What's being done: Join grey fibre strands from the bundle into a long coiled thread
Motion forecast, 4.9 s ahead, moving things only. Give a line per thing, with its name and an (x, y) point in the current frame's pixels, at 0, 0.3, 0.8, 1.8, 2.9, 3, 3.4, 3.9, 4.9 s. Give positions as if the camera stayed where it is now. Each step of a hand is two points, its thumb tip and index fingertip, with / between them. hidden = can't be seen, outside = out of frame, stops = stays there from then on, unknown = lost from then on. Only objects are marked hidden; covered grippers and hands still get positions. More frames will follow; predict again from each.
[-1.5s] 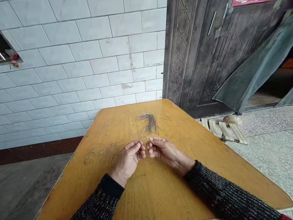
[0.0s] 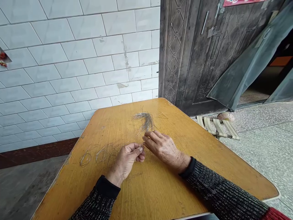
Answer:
coiled grey fibre thread: (143, 146) (143, 145) (144, 145) (143, 143) (144, 142) (144, 142) (144, 141) (141, 134) (140, 140)
left hand: (144, 148)/(144, 150) (144, 147)/(142, 148) (144, 149)/(143, 148) (141, 145)/(140, 147) (142, 145)/(141, 147) (141, 144)/(141, 147) (141, 144)/(141, 146) (136, 141)/(134, 143) (136, 140)/(138, 142)
right hand: (146, 143)/(144, 140) (145, 142)/(145, 138) (148, 142)/(145, 140) (146, 140)/(146, 136) (149, 136)/(153, 136) (149, 135)/(153, 136) (157, 131)/(153, 129) (159, 125)/(162, 131) (146, 139)/(150, 147)

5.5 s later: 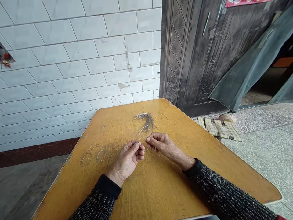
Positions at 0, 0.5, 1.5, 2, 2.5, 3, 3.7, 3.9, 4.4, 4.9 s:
coiled grey fibre thread: (143, 140) (146, 144) (139, 148) (140, 150) (147, 149) (149, 152) (142, 144) (141, 142) stops
left hand: (141, 144)/(139, 146) (144, 147)/(144, 148) (138, 144)/(138, 146) (139, 146)/(138, 147) (144, 149)/(143, 149) (145, 151)/(145, 151) (138, 147)/(138, 145) stops
right hand: (145, 139)/(149, 146) (148, 135)/(148, 140) (144, 146)/(142, 151) (139, 149)/(143, 149) (146, 141)/(146, 143) (147, 144)/(146, 148) (147, 140)/(145, 142) (147, 139)/(146, 144) stops

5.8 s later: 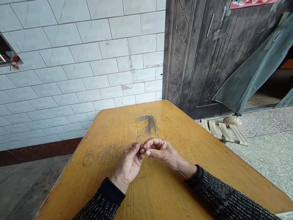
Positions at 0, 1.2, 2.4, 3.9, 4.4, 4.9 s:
coiled grey fibre thread: (142, 141) (145, 146) (142, 149) hidden hidden hidden
left hand: (139, 145)/(139, 145) (142, 148)/(143, 148) (137, 149)/(139, 152) (141, 159)/(143, 161) (138, 155)/(137, 161) (142, 154)/(142, 160)
right hand: (146, 153)/(145, 148) (153, 139)/(150, 140) (153, 141)/(155, 145) (158, 135)/(157, 139) (163, 127)/(162, 129) (157, 123)/(158, 125)

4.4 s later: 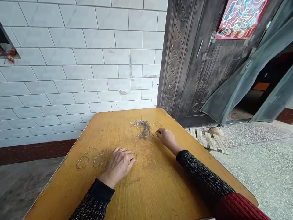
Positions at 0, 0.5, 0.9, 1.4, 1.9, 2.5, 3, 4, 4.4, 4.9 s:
grey fibre strand: hidden (151, 130) (154, 129) (153, 130) (139, 147) (142, 150) (143, 143) (144, 145) (144, 146) (144, 150)
left hand: (134, 158)/(132, 164) (138, 158)/(137, 164) (137, 157)/(137, 164) (136, 153)/(139, 156) (129, 136)/(132, 132) (142, 147)/(147, 144) (139, 145)/(135, 142) (138, 150)/(146, 144) (140, 151)/(146, 148) (141, 154)/(147, 154)
right hand: (157, 133)/(156, 135) (152, 129)/(153, 131) (154, 121)/(153, 123) (154, 124)/(155, 128) (147, 152)/(149, 155) (143, 153)/(142, 146) (151, 139)/(147, 137) (150, 151)/(144, 147) (149, 150)/(146, 149) (147, 147)/(144, 148)

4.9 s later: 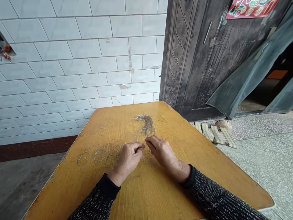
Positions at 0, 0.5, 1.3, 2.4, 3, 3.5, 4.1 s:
left hand: (141, 149)/(148, 149) (147, 152)/(148, 157) (143, 148)/(143, 146) (147, 150)/(148, 154) (150, 153)/(150, 163) (144, 151)/(145, 151) (143, 149)/(144, 146)
right hand: (148, 143)/(145, 144) (147, 144)/(146, 146) (148, 139)/(148, 144) (148, 145)/(147, 148) (147, 149)/(149, 155) (145, 145)/(143, 146) (151, 137)/(152, 137)

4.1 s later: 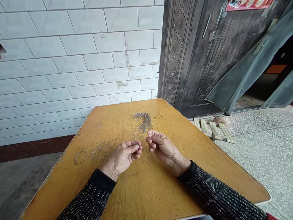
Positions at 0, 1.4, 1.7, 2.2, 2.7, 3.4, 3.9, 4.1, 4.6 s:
grey fibre strand: (143, 139) (142, 140) (141, 142) (142, 148) (141, 141) (141, 139) (141, 139) (139, 146) (141, 144)
left hand: (140, 147)/(141, 145) (141, 147)/(141, 145) (142, 148)/(142, 147) (145, 152)/(144, 157) (138, 144)/(140, 144) (137, 143)/(139, 143) (140, 146)/(141, 149) (144, 150)/(143, 156) (143, 147)/(142, 149)
right hand: (148, 135)/(149, 135) (148, 140)/(147, 143) (145, 141)/(143, 138) (144, 145)/(146, 149) (142, 144)/(145, 145) (146, 138)/(146, 143) (148, 135)/(146, 136) (143, 147)/(137, 144) (144, 142)/(142, 143)

